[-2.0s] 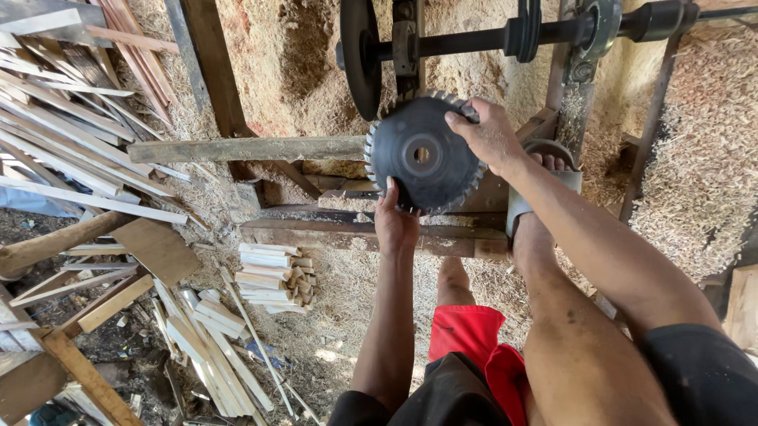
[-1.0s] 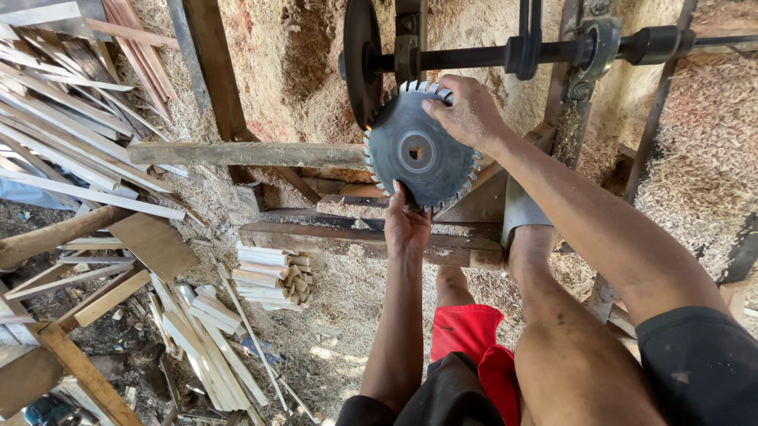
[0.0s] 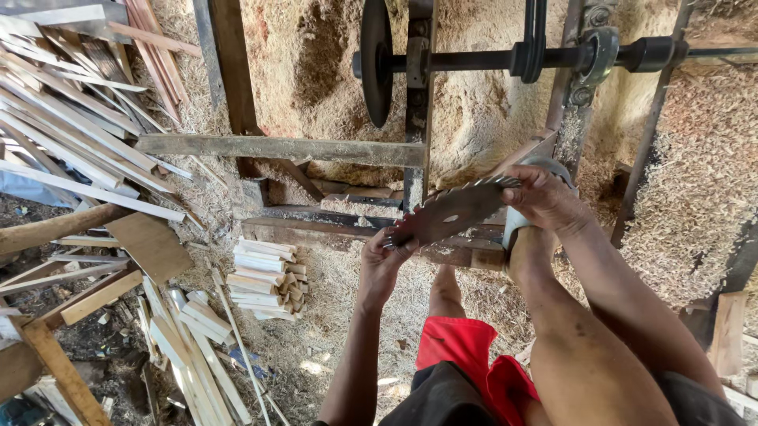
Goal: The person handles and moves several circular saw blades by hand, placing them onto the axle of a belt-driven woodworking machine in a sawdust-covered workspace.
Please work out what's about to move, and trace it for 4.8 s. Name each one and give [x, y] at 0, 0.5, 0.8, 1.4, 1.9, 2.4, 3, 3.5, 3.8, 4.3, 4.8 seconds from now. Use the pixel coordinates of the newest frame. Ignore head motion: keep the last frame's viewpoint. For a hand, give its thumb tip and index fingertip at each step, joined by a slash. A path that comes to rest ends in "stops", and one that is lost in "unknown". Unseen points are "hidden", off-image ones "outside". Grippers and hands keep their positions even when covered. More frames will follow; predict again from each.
toothed circular saw blade: [451, 215] [403, 191] [393, 185] [393, 182] [392, 187] [394, 180] [395, 175] [404, 169] [409, 171] [419, 156] [423, 149]
left hand: [412, 243]/[411, 236] [365, 196]/[374, 194] [353, 187]/[359, 186] [354, 179]/[358, 180] [353, 189]/[358, 188] [355, 179]/[360, 181] [356, 176]/[361, 177] [366, 182]/[375, 185] [372, 188]/[378, 189] [389, 188]/[397, 185] [400, 183]/[408, 180]
right hand: [508, 196]/[505, 190] [441, 170]/[442, 175] [430, 167]/[431, 175] [431, 164]/[431, 172] [430, 169]/[428, 172] [431, 159]/[429, 164] [431, 154]/[432, 162] [436, 135]/[440, 147] [439, 133]/[444, 146] [433, 108]/[438, 115] [427, 95]/[435, 99]

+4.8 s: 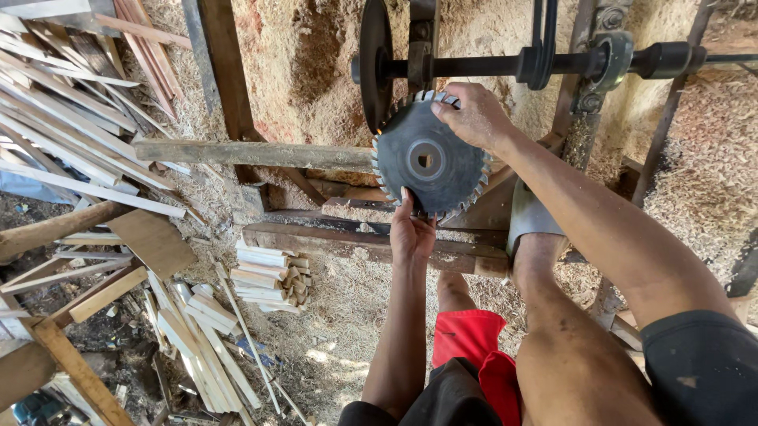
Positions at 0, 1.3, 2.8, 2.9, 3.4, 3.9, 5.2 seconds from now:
toothed circular saw blade: [428, 159] [452, 233] [393, 195] [394, 193] [393, 191] [392, 186] [396, 185]
left hand: [404, 193]/[413, 187] [407, 260]/[406, 252] [351, 196]/[355, 194] [351, 193]/[355, 191] [352, 189]/[357, 186] [353, 189]/[356, 184] [354, 189]/[361, 188]
right hand: [433, 106]/[441, 108] [510, 213]/[510, 213] [432, 184]/[429, 191] [432, 181]/[430, 187] [433, 178]/[430, 182] [431, 178]/[429, 184] [432, 165]/[431, 171]

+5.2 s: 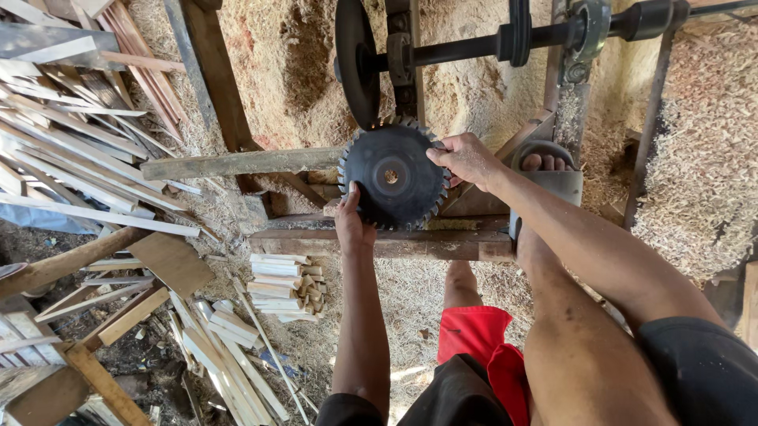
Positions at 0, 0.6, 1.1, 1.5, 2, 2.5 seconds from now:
toothed circular saw blade: [392, 176] [418, 156] [417, 145] [415, 144] [438, 194] [441, 215]
left hand: [351, 185]/[359, 184] [393, 191]/[398, 185] [398, 185]/[404, 181] [398, 187]/[403, 183] [409, 231]/[406, 224] [404, 243]/[403, 235]
right hand: [425, 152]/[425, 158] [429, 109]/[437, 115] [414, 91]/[427, 95] [409, 90]/[423, 88] [477, 164]/[485, 173] [491, 185]/[488, 187]

